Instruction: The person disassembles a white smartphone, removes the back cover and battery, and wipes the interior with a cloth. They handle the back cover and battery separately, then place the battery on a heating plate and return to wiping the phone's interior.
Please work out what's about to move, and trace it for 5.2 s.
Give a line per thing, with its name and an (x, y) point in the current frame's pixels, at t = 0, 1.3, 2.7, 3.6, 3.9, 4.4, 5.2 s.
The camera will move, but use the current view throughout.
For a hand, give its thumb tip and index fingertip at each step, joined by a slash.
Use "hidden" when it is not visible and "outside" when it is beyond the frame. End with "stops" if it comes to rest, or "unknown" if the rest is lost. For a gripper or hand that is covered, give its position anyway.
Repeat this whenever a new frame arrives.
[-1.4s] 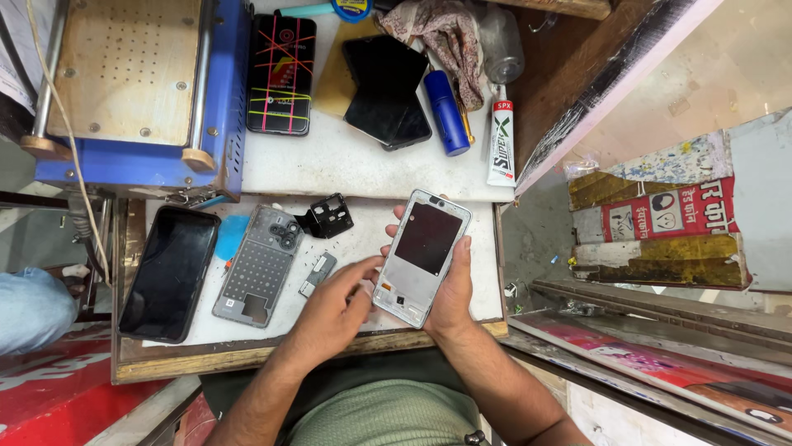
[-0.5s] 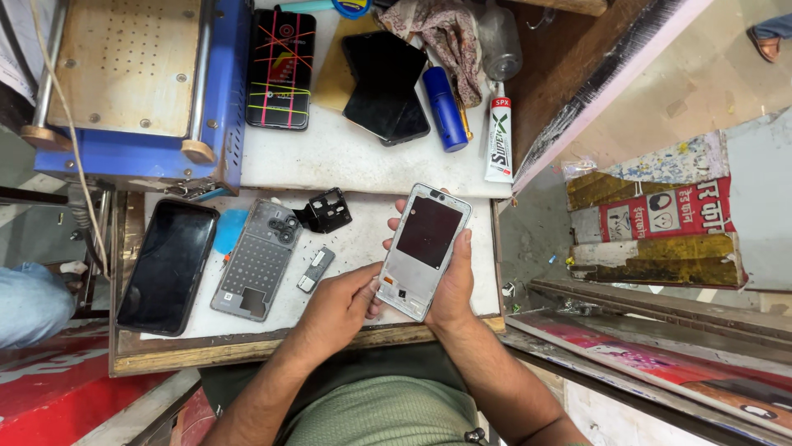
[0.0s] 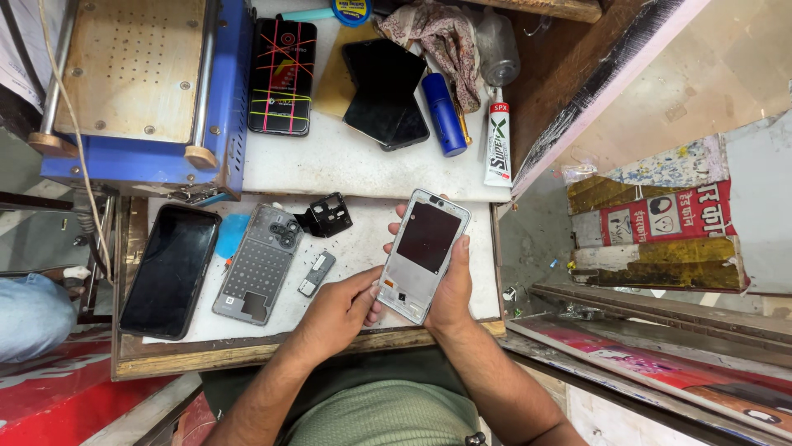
white smartphone frame with black panel: (421, 256) (422, 259) (419, 276) (414, 285) (411, 284) (422, 267) (418, 268)
left hand: (378, 288)/(393, 265) (373, 287)/(386, 280) (375, 282)/(376, 268) (377, 278)/(389, 276) (379, 277)/(390, 276) (379, 279)/(379, 270) (377, 285)/(376, 274)
right hand: (468, 234)/(421, 202) (471, 240)/(427, 201) (447, 308)/(414, 243) (435, 328)/(433, 273) (431, 323)/(429, 272) (454, 282)/(438, 219) (447, 288)/(437, 222)

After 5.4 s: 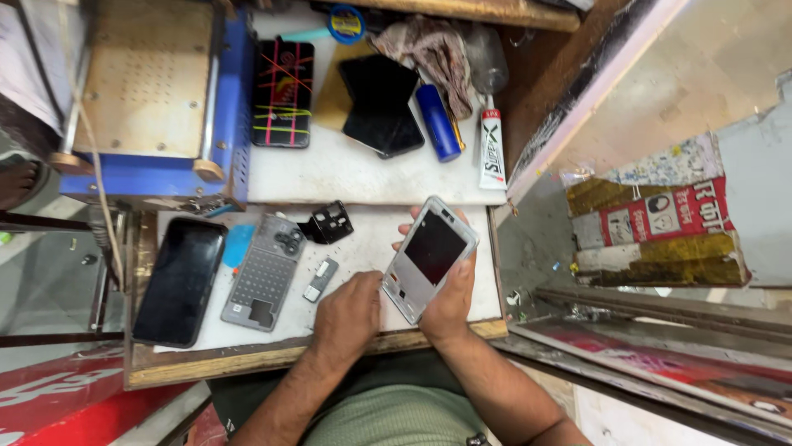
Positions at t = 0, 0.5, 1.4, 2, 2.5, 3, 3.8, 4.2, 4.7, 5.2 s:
white smartphone frame with black panel: (428, 259) (422, 267) (417, 272) (435, 251) (429, 254) stops
right hand: (464, 267)/(447, 210) (452, 291)/(444, 225) (440, 298)/(434, 238) (474, 242)/(456, 197) (468, 253)/(446, 199) (466, 258)/(445, 204) (461, 261)/(440, 205) (463, 262)/(443, 208) (463, 265)/(442, 207) (457, 273)/(435, 212)

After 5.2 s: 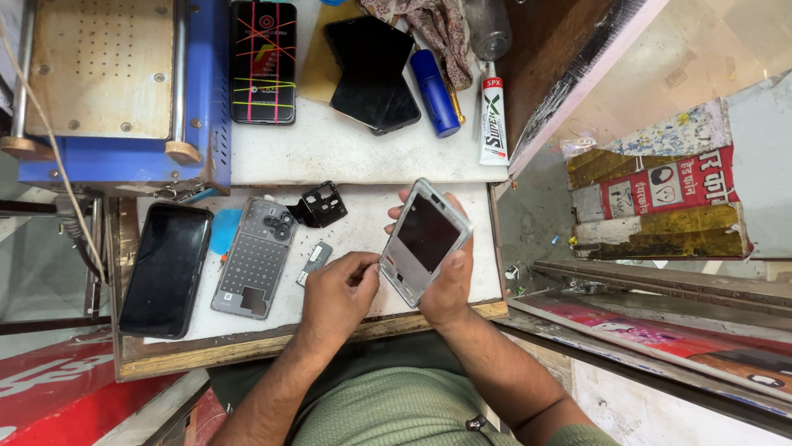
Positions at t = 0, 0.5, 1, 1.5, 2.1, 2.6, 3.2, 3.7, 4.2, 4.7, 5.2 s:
white smartphone frame with black panel: (423, 243) (414, 250) (435, 227) (417, 248) (439, 247) (438, 243) (383, 249) (322, 227) (315, 258) (326, 272) (317, 265)
left hand: (375, 268)/(376, 256) (375, 267)/(369, 267) (372, 284)/(366, 290) (377, 272)/(375, 264) (380, 273)/(384, 261) (396, 288)/(396, 267) (385, 280)/(388, 259) (340, 257)/(335, 219) (343, 271)/(326, 225) (352, 283)/(339, 237) (348, 278)/(329, 225)
right hand: (457, 258)/(434, 192) (442, 276)/(412, 205) (491, 210)/(442, 168) (447, 265)/(419, 196) (491, 268)/(453, 200) (494, 260)/(464, 190) (426, 211)/(369, 202) (376, 263)/(364, 238) (359, 289)/(351, 235) (359, 282)/(349, 243) (363, 283)/(354, 239)

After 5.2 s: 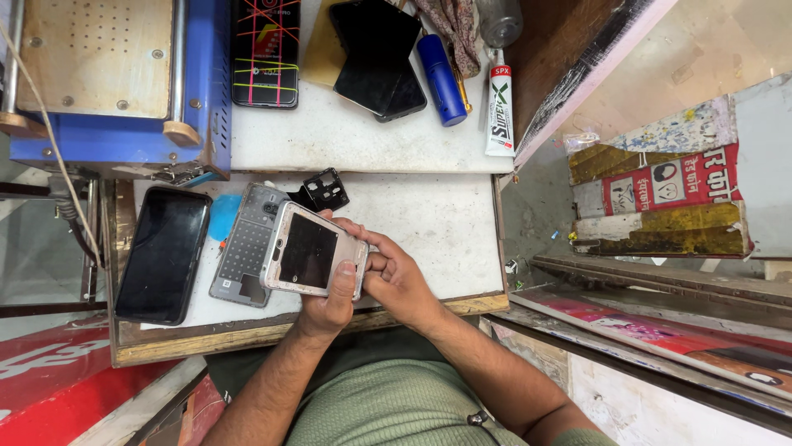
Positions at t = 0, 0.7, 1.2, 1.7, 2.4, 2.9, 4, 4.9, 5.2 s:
white smartphone frame with black panel: (317, 254) (332, 262) (328, 261) (331, 263) (319, 256) (318, 262) (309, 268) stops
left hand: (349, 268)/(329, 214) (357, 273)/(342, 226) (354, 272)/(346, 226) (356, 274)/(343, 227) (346, 273)/(332, 220) stops

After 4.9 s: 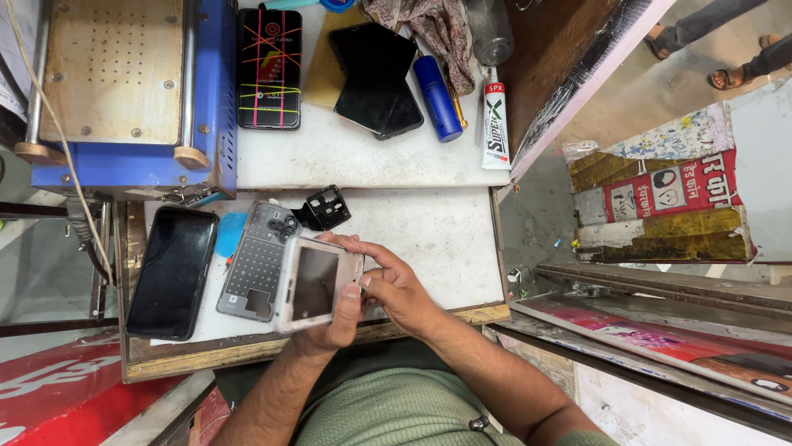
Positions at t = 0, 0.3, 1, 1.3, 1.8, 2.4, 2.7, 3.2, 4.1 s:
white smartphone frame with black panel: (322, 282) (316, 282) (326, 293) (319, 291) (322, 291) (318, 292) (322, 297) (318, 293) (307, 267)
left hand: (352, 288)/(332, 234) (350, 287)/(332, 232) (358, 295)/(337, 239) (351, 294)/(330, 239) (354, 296)/(332, 239) (352, 297)/(336, 240) (353, 302)/(338, 244) (351, 297)/(334, 240) (336, 280)/(319, 226)
right hand: (363, 278)/(346, 246) (362, 285)/(347, 248) (371, 273)/(353, 253) (366, 282)/(348, 255) (369, 272)/(350, 257) (369, 269)/(349, 258) (375, 257)/(347, 261) (383, 256)/(354, 265) (376, 260)/(365, 253)

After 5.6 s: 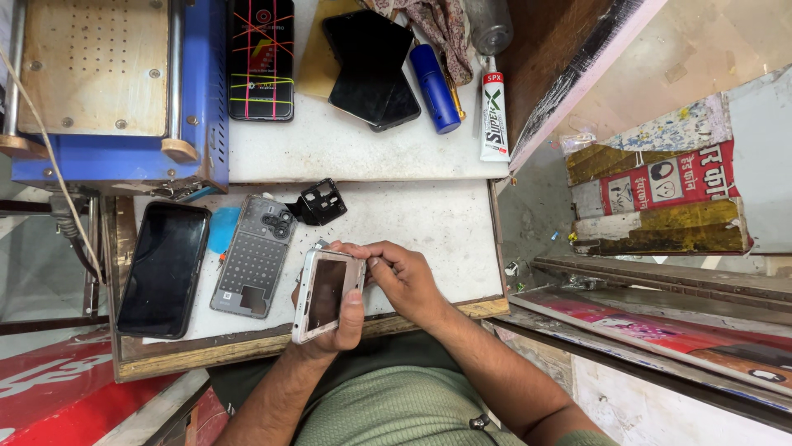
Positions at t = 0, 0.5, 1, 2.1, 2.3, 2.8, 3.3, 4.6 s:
white smartphone frame with black panel: (329, 292) (331, 290) (328, 287) (325, 280) (307, 268) (298, 266) (307, 283) (314, 293)
left hand: (355, 293)/(356, 254) (353, 291)/(342, 246) (351, 289)/(347, 251) (347, 286)/(334, 242) (333, 276)/(319, 229) (326, 275)/(309, 224) (339, 291)/(319, 236) (343, 289)/(324, 237)
right hand: (372, 262)/(355, 256) (367, 264)/(357, 257) (363, 264)/(356, 254) (392, 247)/(390, 248) (406, 235)/(415, 251) (363, 264)/(358, 266) (360, 277)/(353, 261) (362, 296)/(350, 254)

